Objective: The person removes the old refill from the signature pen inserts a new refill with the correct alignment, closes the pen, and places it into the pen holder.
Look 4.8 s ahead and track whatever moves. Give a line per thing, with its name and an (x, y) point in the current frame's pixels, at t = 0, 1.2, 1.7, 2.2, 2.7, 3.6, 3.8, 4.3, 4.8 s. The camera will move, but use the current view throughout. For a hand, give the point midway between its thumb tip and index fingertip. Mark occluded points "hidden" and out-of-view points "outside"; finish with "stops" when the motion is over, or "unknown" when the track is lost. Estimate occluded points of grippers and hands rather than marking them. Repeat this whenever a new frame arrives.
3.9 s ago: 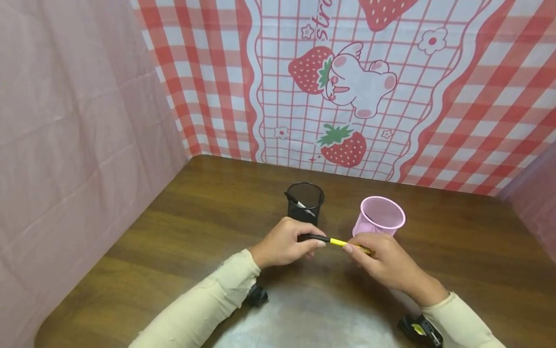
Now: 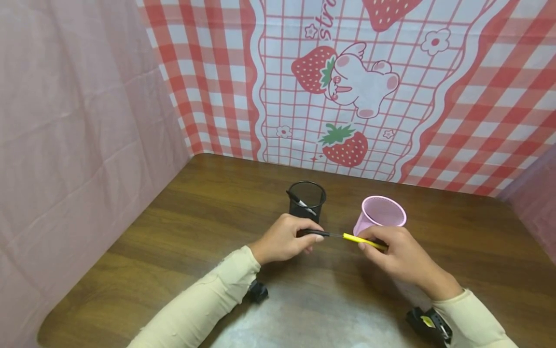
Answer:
black pen grip section: (314, 232) (314, 231) (314, 231) (313, 230) (310, 228) stops
yellow pen barrel: (364, 242) (371, 241) (374, 241) (376, 241) (376, 240) (379, 239) (378, 240) (371, 247) (361, 250)
left hand: (328, 237) (328, 237) (328, 237) (327, 235) (325, 232) stops
right hand: (363, 245) (369, 245) (373, 245) (375, 244) (375, 243) (376, 243) (375, 243) (371, 250) (361, 253)

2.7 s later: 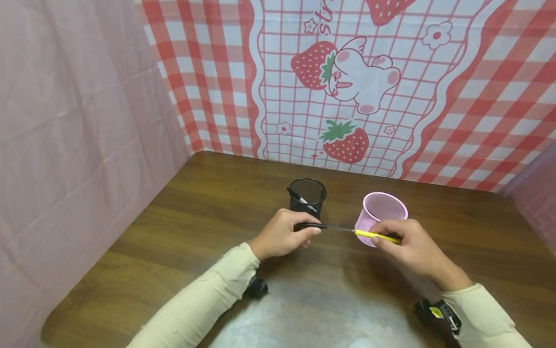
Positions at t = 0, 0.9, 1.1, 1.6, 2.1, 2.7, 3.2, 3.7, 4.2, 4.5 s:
yellow pen barrel: (377, 237) (380, 236) (379, 236) (372, 244) (362, 247) (358, 251) (359, 252) (360, 254) stops
right hand: (376, 240) (377, 240) (377, 240) (372, 247) (362, 250) (357, 253) (357, 254) (358, 257) stops

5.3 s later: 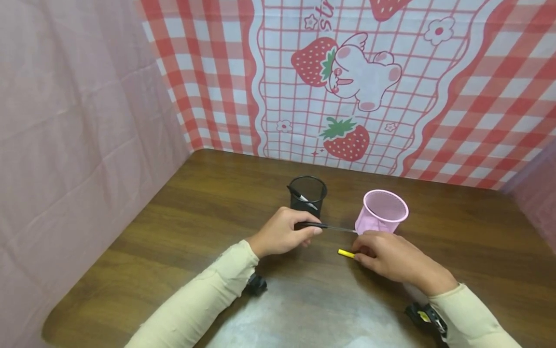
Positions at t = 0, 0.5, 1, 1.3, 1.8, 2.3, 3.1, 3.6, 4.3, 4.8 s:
right hand: (358, 256) (361, 248) (362, 244) (359, 242) (358, 240) (357, 241) (363, 239) stops

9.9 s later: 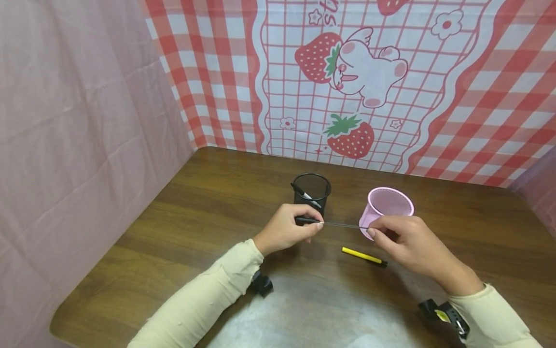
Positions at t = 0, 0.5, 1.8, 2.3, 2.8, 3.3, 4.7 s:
thin pen refill: (346, 225) (347, 224) (345, 231) (344, 236) (341, 240) (341, 247) (339, 254)
right hand: (374, 236) (376, 236) (374, 243) (372, 245) (368, 247) (363, 251) (363, 260)

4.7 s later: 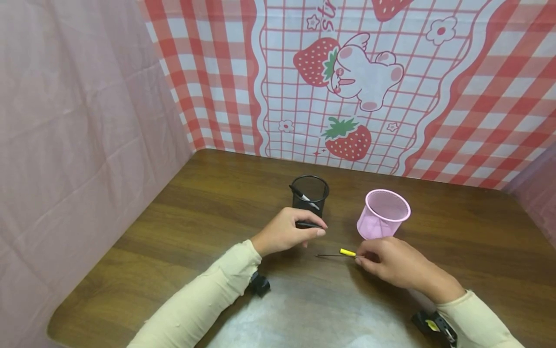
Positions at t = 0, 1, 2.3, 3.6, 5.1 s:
right hand: (360, 261) (361, 264) (359, 263) (367, 250) (381, 214)

